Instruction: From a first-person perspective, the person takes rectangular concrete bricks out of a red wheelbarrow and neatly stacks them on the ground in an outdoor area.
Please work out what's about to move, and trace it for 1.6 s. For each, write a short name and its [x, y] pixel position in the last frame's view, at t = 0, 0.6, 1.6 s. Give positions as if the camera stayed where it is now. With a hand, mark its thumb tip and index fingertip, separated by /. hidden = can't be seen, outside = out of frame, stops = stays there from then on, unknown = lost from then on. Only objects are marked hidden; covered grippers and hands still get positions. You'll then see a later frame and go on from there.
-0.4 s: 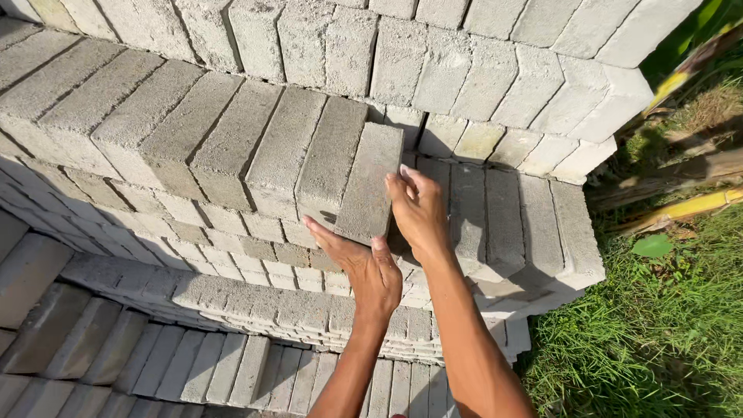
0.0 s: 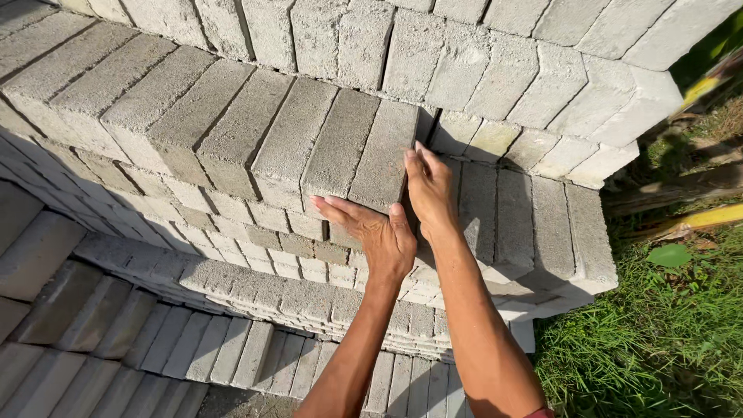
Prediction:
left hand: [392, 208]/[329, 196] outside outside
right hand: [413, 160]/[416, 151] outside outside

